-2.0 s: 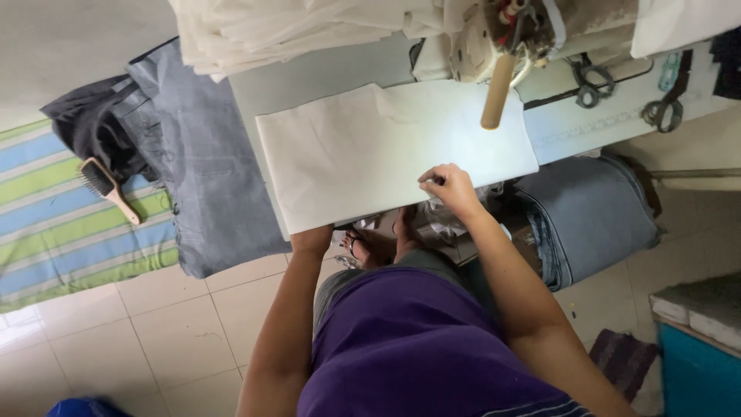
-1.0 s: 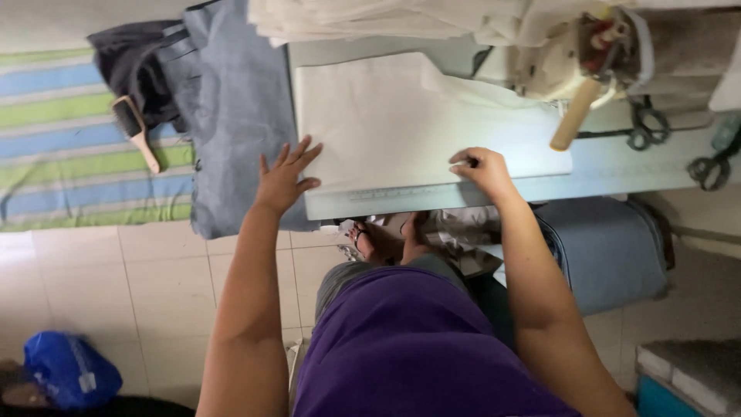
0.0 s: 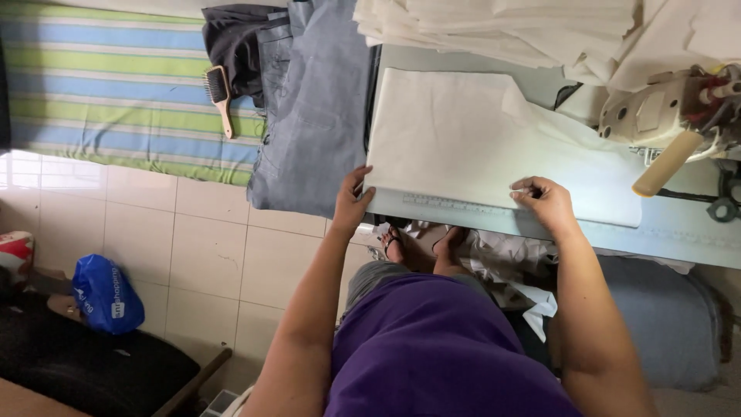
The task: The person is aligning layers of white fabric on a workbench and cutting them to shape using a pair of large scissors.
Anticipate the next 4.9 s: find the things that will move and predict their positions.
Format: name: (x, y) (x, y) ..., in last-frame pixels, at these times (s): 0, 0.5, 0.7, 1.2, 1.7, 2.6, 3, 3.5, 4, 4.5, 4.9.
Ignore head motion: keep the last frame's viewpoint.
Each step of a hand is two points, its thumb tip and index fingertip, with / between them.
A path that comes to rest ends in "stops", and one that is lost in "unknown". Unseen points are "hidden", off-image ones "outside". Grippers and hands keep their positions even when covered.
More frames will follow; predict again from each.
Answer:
large metal tailor's scissors: (726, 193) (726, 193) (726, 193) (726, 193) (726, 193) (686, 213) (579, 286) (488, 250) (486, 248) (489, 231) (485, 212)
wide folded white fabric piece: (480, 145) (479, 143) (479, 144) (490, 154) (493, 166) (478, 169) (473, 147) (455, 144) (429, 147) stops
left hand: (373, 187)/(369, 167) (372, 184)/(369, 166) (371, 187)/(369, 165) (429, 152)/(431, 126) (419, 171)/(419, 142) (467, 157)/(475, 130) (473, 130)/(475, 103) (466, 165)/(473, 139) (466, 167)/(472, 142) (476, 139)/(480, 116) (476, 134)/(482, 107)
right hand: (509, 198)/(514, 190) (509, 198)/(514, 190) (510, 197)/(514, 189) (507, 206)/(507, 196) (498, 142)/(511, 120) (667, 235)/(679, 230) (575, 305)/(557, 310) (477, 286)/(481, 289) (470, 274)/(479, 284) (472, 260)/(480, 269) (469, 238)/(480, 250)

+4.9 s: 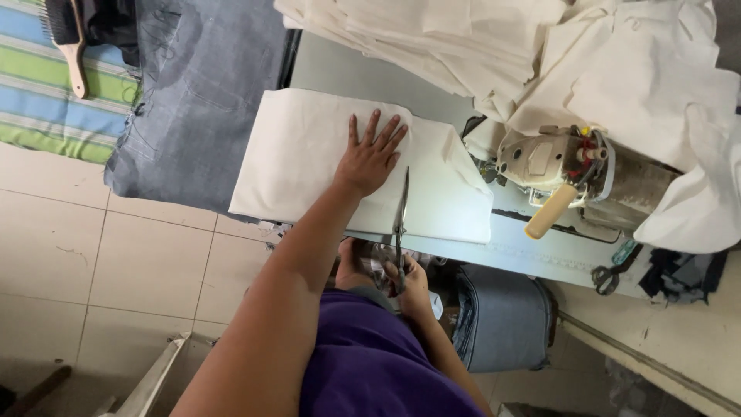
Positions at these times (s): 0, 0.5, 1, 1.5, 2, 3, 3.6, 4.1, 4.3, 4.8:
large metal tailor's scissors: (399, 234) (404, 212) (408, 193) (434, 208) (454, 304) (481, 286) (439, 310) (419, 283) (419, 280) (419, 274)
wide folded white fabric piece: (350, 164) (350, 164) (350, 164) (321, 159) (331, 163) (331, 163) (395, 149) stops
left hand: (398, 155)/(406, 128) (398, 155)/(406, 127) (399, 156)/(404, 126) (412, 161)/(414, 129) (451, 74)/(456, 75) (420, 120)/(415, 87) (426, 212)/(432, 205) (400, 193)/(420, 176) (398, 197)/(408, 171) (399, 198)/(408, 172)
right hand: (382, 260)/(392, 271) (386, 235)/(398, 251) (395, 214)/(402, 230) (414, 239)/(421, 252) (426, 328)/(436, 338) (452, 310)/(453, 316) (421, 346)/(427, 348) (404, 319)/(412, 322) (403, 312)/(411, 319) (408, 307)/(412, 314)

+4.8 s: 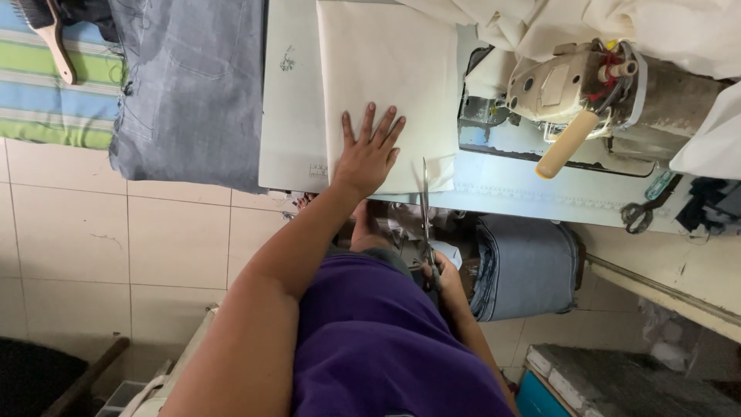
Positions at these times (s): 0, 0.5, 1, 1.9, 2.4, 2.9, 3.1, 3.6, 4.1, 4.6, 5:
large metal tailor's scissors: (427, 228) (427, 235) (426, 236) (422, 226) (420, 210) (419, 193) (417, 207) (418, 195) (420, 174) (420, 176) (414, 170)
wide folded white fabric piece: (388, 93) (388, 93) (389, 100) (388, 102) (389, 105) (385, 106) (382, 118) (385, 119) (381, 120) (369, 125) (369, 125)
left hand: (398, 150)/(406, 120) (403, 153)/(406, 121) (415, 191)/(413, 137) (410, 201)/(406, 140) (409, 191)/(405, 146) (409, 162)/(400, 117) (406, 173)/(398, 129) (408, 174)/(400, 132) (405, 132)/(400, 94) (409, 116)/(411, 84) (403, 110)/(409, 81)
right hand: (419, 262)/(424, 269) (413, 269)/(421, 275) (414, 263)/(421, 269) (406, 259)/(417, 262) (400, 246)/(415, 253) (401, 225)/(411, 236) (399, 239)/(410, 246) (398, 229)/(408, 237) (401, 204)/(412, 218) (406, 206)/(413, 220) (396, 204)/(408, 217)

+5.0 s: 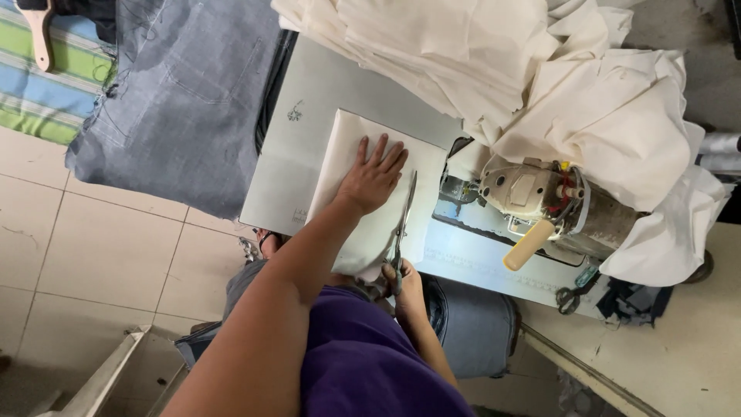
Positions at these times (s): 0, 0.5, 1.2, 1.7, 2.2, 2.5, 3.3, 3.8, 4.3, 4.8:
large metal tailor's scissors: (401, 234) (406, 224) (409, 209) (414, 196) (416, 192) (416, 232) (414, 311) (379, 281) (411, 267) (406, 273)
wide folded white fabric piece: (375, 191) (375, 191) (375, 191) (375, 191) (375, 191) (373, 191) (385, 157) (379, 168) (391, 185) (392, 181)
left hand: (398, 177)/(407, 154) (403, 175)/(409, 147) (406, 177)/(410, 146) (406, 178)/(409, 144) (407, 179)/(408, 144) (409, 179)/(417, 146) (342, 197)/(366, 184) (354, 207)/(361, 203) (375, 200)/(391, 176) (394, 208)/(407, 182)
right hand: (379, 263)/(388, 277) (388, 251)/(390, 266) (389, 234)/(397, 250) (397, 218)/(402, 235) (399, 215)/(404, 231) (388, 257)/(400, 269) (404, 346)/(401, 326) (396, 319)/(366, 302) (434, 306)/(393, 294) (416, 310)/(393, 305)

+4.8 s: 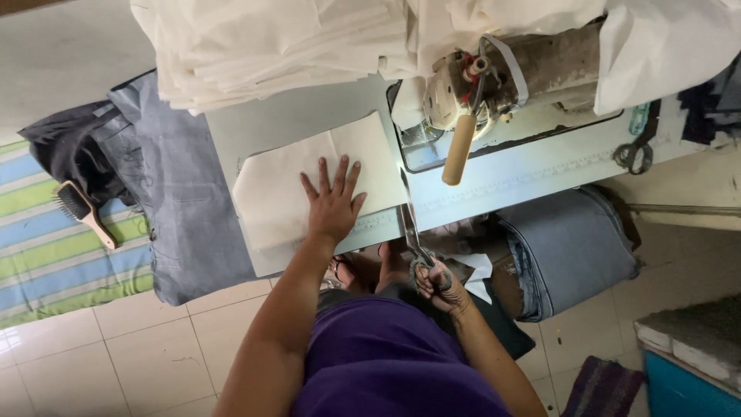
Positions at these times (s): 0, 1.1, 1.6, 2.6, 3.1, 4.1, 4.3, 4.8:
large metal tailor's scissors: (415, 241) (412, 247) (409, 232) (540, 213) (529, 165) stops
wide folded white fabric piece: (318, 180) (323, 196) (324, 204) (49, 68) outside hidden hidden hidden
long narrow white fabric piece: (662, 49) (662, 49) (662, 49) (662, 49) (662, 49) (364, 149) (300, 190) (319, 195)
left hand: (365, 193)/(360, 164) (374, 221)/(367, 185) (374, 231)/(367, 193) (126, 123)/(94, 99) (264, 26)/outside (311, 209)/(297, 168) (292, 215)/(285, 201) (266, 285)/(262, 240)
right hand: (439, 269)/(424, 274) (431, 270)/(418, 276) (427, 249)/(411, 258) (531, 230)/(525, 245) (512, 192)/(522, 183) (311, 270)/(304, 248) (343, 208)/(326, 195) (368, 188)/(360, 186)

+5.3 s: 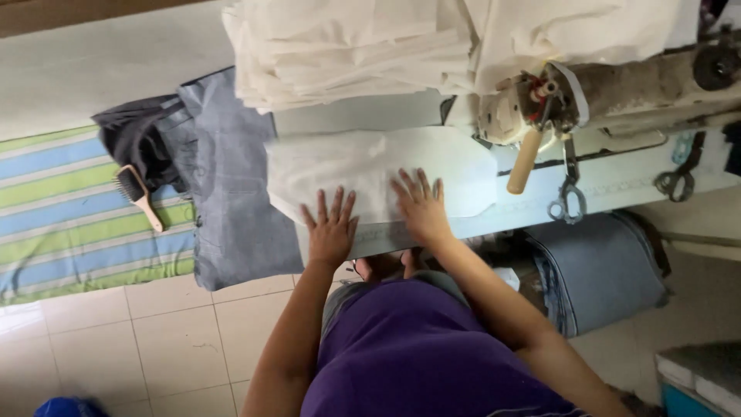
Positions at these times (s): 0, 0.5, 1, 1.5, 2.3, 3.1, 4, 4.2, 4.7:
long narrow white fabric piece: (380, 176) (402, 177) (413, 183) (405, 184) (420, 190) stops
loose white fabric piece: outside outside outside outside outside (338, 173) (357, 158) (362, 158) (327, 152)
left hand: (352, 215)/(349, 188) (342, 214)/(333, 187) (319, 215)/(310, 219) (354, 204)/(349, 179) (339, 204)/(342, 187) (309, 190)/(314, 179) (332, 203)/(331, 196) (338, 207)/(334, 197) (225, 168)/(222, 157)
right hand: (405, 202)/(399, 177) (459, 202)/(453, 180) (465, 202)/(469, 183) (487, 193)/(486, 177) outside (354, 213)/(355, 191) (353, 172)/(346, 173) (332, 178)/(336, 181) (415, 134)/(404, 129)

